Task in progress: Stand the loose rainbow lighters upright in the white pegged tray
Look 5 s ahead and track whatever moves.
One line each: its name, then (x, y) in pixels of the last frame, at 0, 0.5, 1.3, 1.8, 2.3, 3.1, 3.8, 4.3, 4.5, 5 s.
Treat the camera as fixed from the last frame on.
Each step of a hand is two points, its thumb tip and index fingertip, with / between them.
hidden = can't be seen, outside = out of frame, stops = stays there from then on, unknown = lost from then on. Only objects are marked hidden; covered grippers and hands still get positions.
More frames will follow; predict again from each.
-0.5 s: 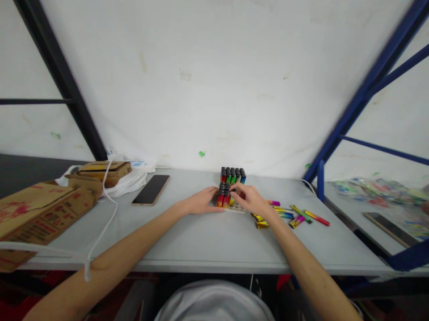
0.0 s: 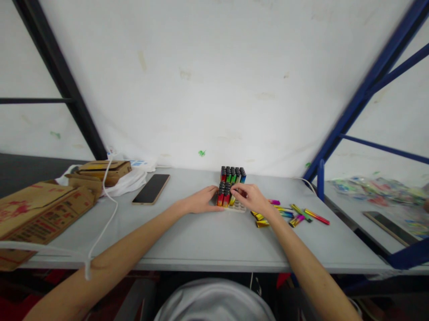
purple and gold lighter: (273, 202) (273, 202) (273, 202) (262, 199) (259, 175) (245, 182) (242, 188) (232, 194) (229, 200) (230, 200)
right hand: (231, 192)/(230, 193) (259, 175)/(257, 178) (275, 203)/(270, 193) (257, 200)/(254, 198) (253, 176)/(253, 175) (241, 177)/(245, 188) (235, 183)/(240, 194) (230, 192)/(231, 195) (230, 196)/(229, 194) (231, 197)/(230, 194)

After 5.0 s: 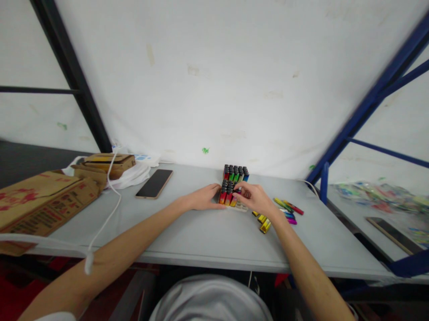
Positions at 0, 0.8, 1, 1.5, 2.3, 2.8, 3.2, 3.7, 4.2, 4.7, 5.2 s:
silver and gold lighter: (279, 209) (279, 209) (279, 209) (279, 209) (274, 202) (268, 173) (253, 185) (247, 186) (242, 189) stops
right hand: (234, 195)/(233, 192) (259, 177)/(257, 180) (266, 199)/(264, 199) (295, 215)/(292, 213) (276, 205)/(277, 203) (265, 166)/(263, 167) (248, 178)/(252, 192) (243, 182)/(248, 193) (241, 184)/(245, 192) (237, 191)/(240, 195) (282, 207)/(281, 207)

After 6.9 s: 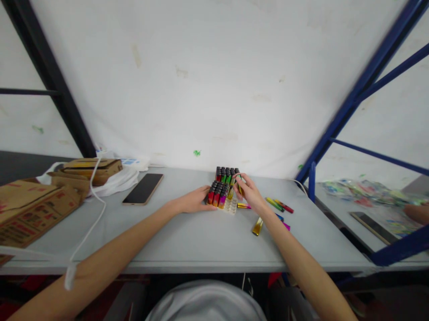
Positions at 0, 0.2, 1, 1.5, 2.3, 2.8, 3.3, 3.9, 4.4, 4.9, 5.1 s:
green and gold lighter: (239, 187) (238, 185) (240, 188) (236, 196) (230, 195) stops
purple and gold lighter: (286, 226) (286, 226) (286, 226) (286, 226) (286, 226) (286, 226) (286, 226) (286, 226) (282, 212) (256, 178) (247, 185)
right hand: (235, 177)/(234, 179) (238, 176)/(234, 184) (240, 176)/(238, 192) (233, 187)/(234, 189) (229, 192)/(228, 193) (228, 192)/(229, 184) (260, 176)/(258, 180) (294, 217)/(292, 213) (285, 216)/(285, 212) (251, 170)/(248, 174) (238, 178)/(241, 189)

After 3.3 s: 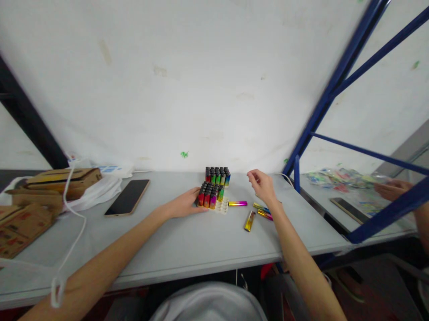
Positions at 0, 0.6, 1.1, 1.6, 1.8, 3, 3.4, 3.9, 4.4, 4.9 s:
purple and gold lighter: (265, 215) (265, 215) (268, 210) (242, 178) (234, 186) (231, 189) (223, 196) stops
right hand: (249, 174)/(247, 178) (282, 210)/(280, 206) (274, 210)/(274, 206) (239, 169)/(237, 173) (227, 178)/(231, 189) (225, 186)/(230, 194) (219, 195)/(220, 191) (220, 194)/(221, 189) (223, 190)/(223, 185) (252, 177)/(251, 171)

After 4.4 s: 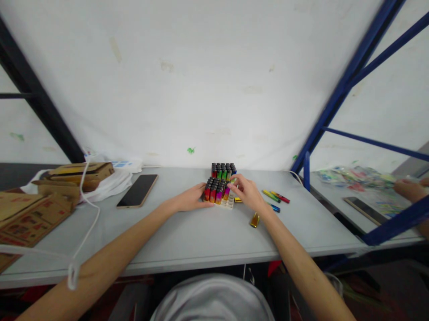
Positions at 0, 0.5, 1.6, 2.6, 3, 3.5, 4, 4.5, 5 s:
purple and gold lighter: (239, 200) (239, 200) (251, 183) (246, 184) (245, 185) (238, 186) (227, 193) stops
right hand: (229, 185)/(229, 181) (259, 172)/(257, 167) (253, 184)/(253, 181) (237, 178)/(246, 191) (238, 179)/(244, 191) (231, 185)/(235, 193) (224, 196)/(227, 190) (241, 178)/(239, 178) (265, 217)/(256, 212)

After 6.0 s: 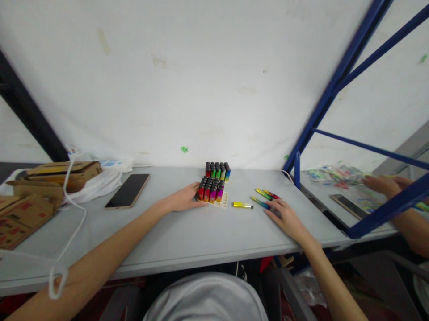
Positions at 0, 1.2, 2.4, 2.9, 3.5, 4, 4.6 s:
blue and gold lighter: (261, 203) (232, 183) (219, 194) stops
pair of green and red lighters: (267, 194) (267, 194) (267, 194) (267, 194) (264, 193) (255, 191) (237, 176)
right hand: (268, 210)/(265, 205) (223, 178)/(229, 189) (217, 193)/(216, 189) (217, 194)/(216, 191) (264, 191)/(264, 191) (254, 193)/(252, 191) (234, 166)/(237, 175)

